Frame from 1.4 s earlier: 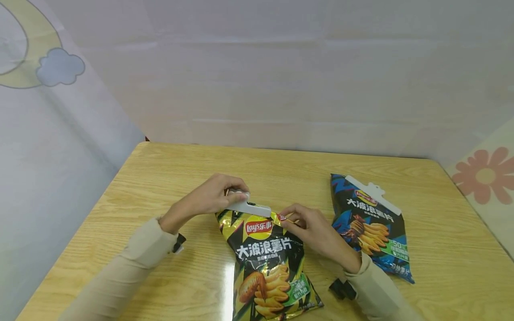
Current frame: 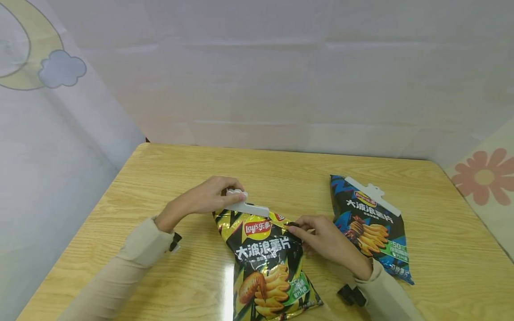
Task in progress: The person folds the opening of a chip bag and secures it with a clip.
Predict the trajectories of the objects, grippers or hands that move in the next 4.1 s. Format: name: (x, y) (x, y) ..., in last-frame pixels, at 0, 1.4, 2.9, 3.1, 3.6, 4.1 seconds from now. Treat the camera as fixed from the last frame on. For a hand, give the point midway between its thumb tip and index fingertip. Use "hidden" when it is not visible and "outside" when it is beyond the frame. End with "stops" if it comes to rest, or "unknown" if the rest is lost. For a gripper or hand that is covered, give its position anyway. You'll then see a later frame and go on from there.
black and yellow chip bag: (267, 266) (264, 266) (262, 268) (262, 268) (263, 264) (268, 250)
white bag clip: (242, 205) (248, 207) (262, 215) (262, 215) (265, 212) (272, 197)
left hand: (250, 198) (258, 201) (273, 212) (274, 211) (277, 205) (268, 190)
right hand: (296, 233) (292, 232) (296, 226) (295, 226) (293, 225) (301, 214)

